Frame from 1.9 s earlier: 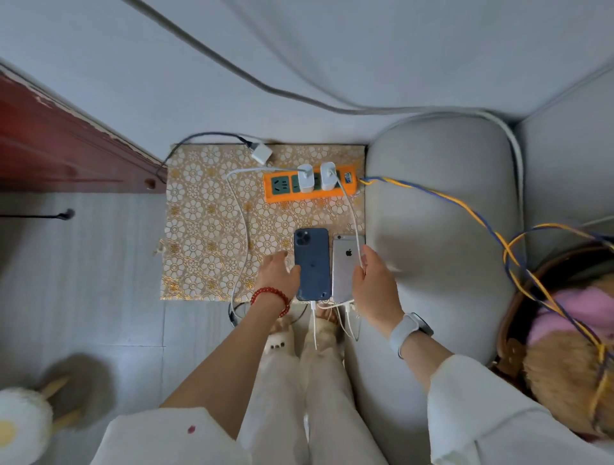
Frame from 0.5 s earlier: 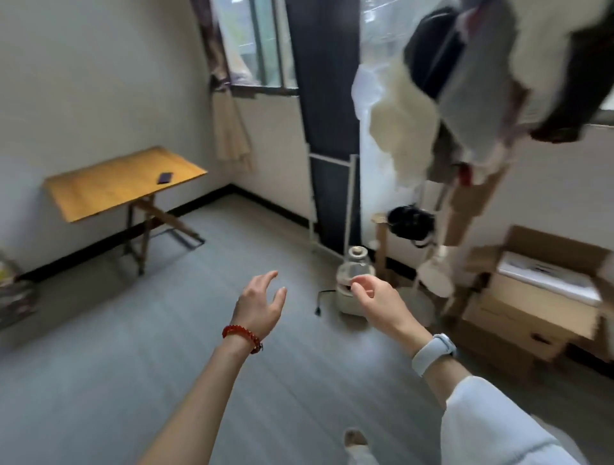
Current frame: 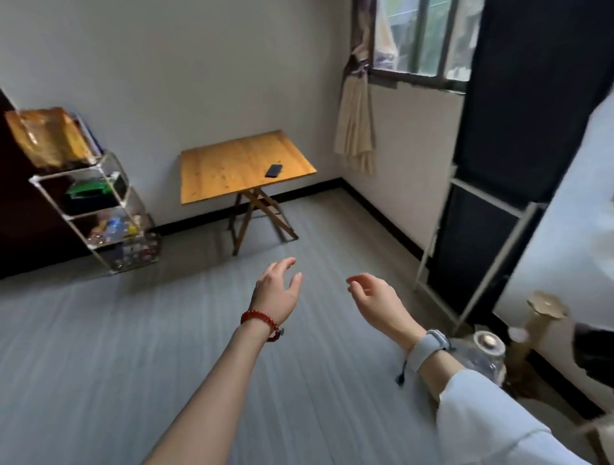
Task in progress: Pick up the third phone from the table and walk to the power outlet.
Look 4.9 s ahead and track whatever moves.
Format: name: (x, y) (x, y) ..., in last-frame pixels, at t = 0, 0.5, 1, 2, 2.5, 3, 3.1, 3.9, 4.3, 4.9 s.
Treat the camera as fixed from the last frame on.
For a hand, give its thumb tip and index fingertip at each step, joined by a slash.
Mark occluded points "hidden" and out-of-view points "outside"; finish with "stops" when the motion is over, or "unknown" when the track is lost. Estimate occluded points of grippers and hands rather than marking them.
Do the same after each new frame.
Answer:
black phone with red spider emblem: (273, 171) (273, 171) (273, 171) (276, 171) (273, 168) (299, 168) (309, 174) (358, 365) outside hidden
left hand: (298, 272)/(295, 257) (231, 183)/(228, 179) (241, 160)/(239, 159) (252, 181)/(248, 172) (252, 180)/(249, 172) (287, 165)/(291, 164) (300, 169)/(305, 169) (398, 333)/(418, 342) outside unknown
right hand: (353, 281)/(345, 281) (272, 189)/(270, 193) (270, 160)/(268, 163) (267, 174)/(281, 174) (271, 170)/(277, 169) (300, 170)/(302, 171) (310, 177)/(312, 179) (349, 374)/(349, 387) outside unknown

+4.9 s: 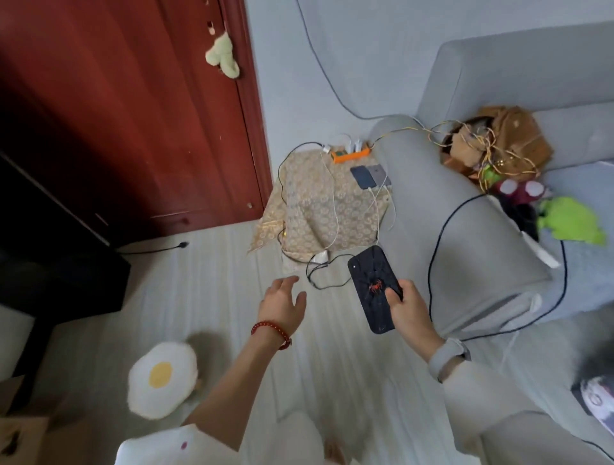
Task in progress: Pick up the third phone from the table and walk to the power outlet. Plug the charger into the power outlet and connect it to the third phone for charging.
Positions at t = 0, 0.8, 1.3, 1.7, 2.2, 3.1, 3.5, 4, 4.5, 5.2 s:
black phone with red spider emblem: (375, 289) (361, 157) (351, 171) (346, 174) stops
small white charger plug: (327, 150) (327, 150) (327, 150) (327, 150) (327, 150) (327, 150) (330, 150) (339, 156) (340, 146) (343, 146)
black charging cable: (284, 240) (284, 240) (284, 240) (284, 240) (284, 240) (299, 152) (309, 156) (328, 143) stops
white charging cable: (335, 206) (335, 206) (335, 206) (335, 206) (335, 206) (326, 192) (327, 186) (326, 175) stops
left hand: (302, 291)/(296, 277) (327, 162)/(324, 160) (338, 190)/(335, 181) (327, 196)/(328, 185) (315, 174)/(314, 169) (300, 159)/(295, 156) (305, 156)/(305, 159) (323, 141)/(326, 144) (324, 133)/(326, 134) (319, 140)/(320, 142)
right hand: (388, 288)/(388, 286) (366, 158)/(368, 161) (356, 174)/(356, 175) (353, 176)/(352, 174) (338, 163)/(333, 160) (342, 159)/(334, 156) (344, 157)/(338, 161) (337, 152)/(330, 148) (338, 140)/(339, 145) (345, 135)/(342, 137)

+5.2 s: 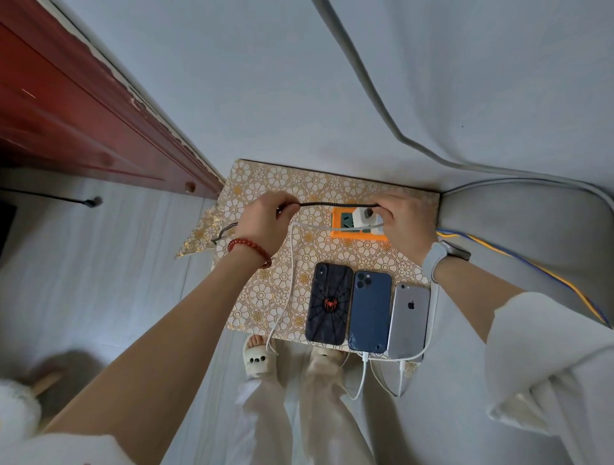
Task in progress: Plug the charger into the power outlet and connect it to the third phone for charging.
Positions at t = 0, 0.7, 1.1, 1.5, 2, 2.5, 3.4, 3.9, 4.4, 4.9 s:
black charging cable: (312, 204) (310, 197) (305, 198) (305, 202) (298, 202) (247, 265) (273, 371) (165, 394) (164, 370) (103, 407)
left hand: (294, 202)/(298, 202) (287, 195)/(290, 196) (281, 197)/(285, 198) (286, 200)/(289, 200) (279, 197)/(282, 197) (217, 278)/(214, 279) (214, 393)/(239, 350) (152, 370)/(161, 396) (202, 383)/(219, 377) (103, 377)/(105, 386)
right hand: (381, 202)/(371, 197) (366, 211)/(366, 208) (360, 217)/(361, 215) (367, 217)/(366, 216) (366, 220)/(363, 219) (374, 226)/(371, 208) (257, 380)/(240, 393) outside (266, 442)/(262, 459) (311, 455)/outside

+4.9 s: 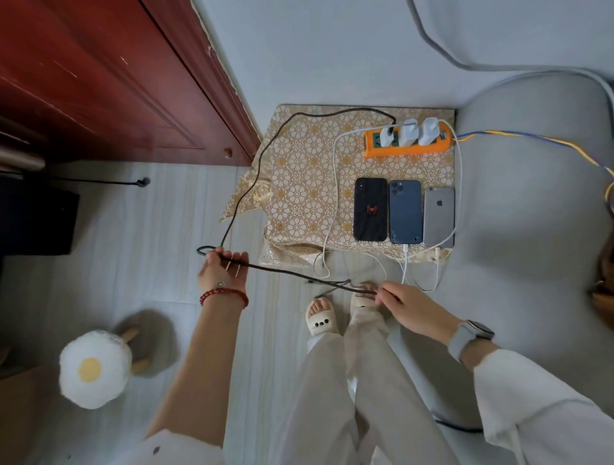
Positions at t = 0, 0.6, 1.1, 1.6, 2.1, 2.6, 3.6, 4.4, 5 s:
black charging cable: (230, 259) (217, 259) (275, 259) (209, 256) (243, 277) (275, 281) (330, 264) (318, 125) (325, 123)
left hand: (220, 251)/(227, 250) (199, 252)/(211, 251) (272, 254)/(281, 255) (211, 271)/(224, 264) (236, 286)/(246, 285) (266, 297)/(261, 290) (332, 286)/(322, 277) (355, 228)/(358, 224) (367, 214)/(369, 214)
right hand: (379, 291)/(380, 306) (366, 292)/(364, 303) (330, 291)/(330, 297) (412, 263)/(419, 268) (431, 246)/(434, 240) (383, 256)/(374, 256) (372, 288)/(364, 293) (392, 225)/(382, 232) (397, 241)/(385, 245)

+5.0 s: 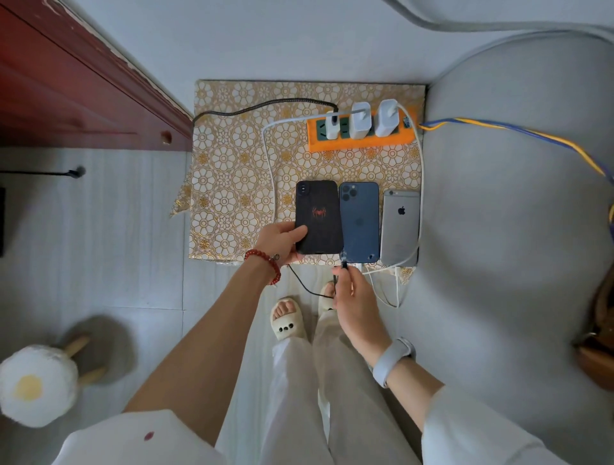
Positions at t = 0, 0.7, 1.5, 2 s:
left hand: (306, 230)/(310, 228) (309, 232)/(312, 232) (298, 241)/(302, 234) (311, 247)/(291, 226)
right hand: (341, 268)/(327, 272) (324, 264)/(317, 284) (349, 251)/(340, 255) (349, 261)/(343, 226)

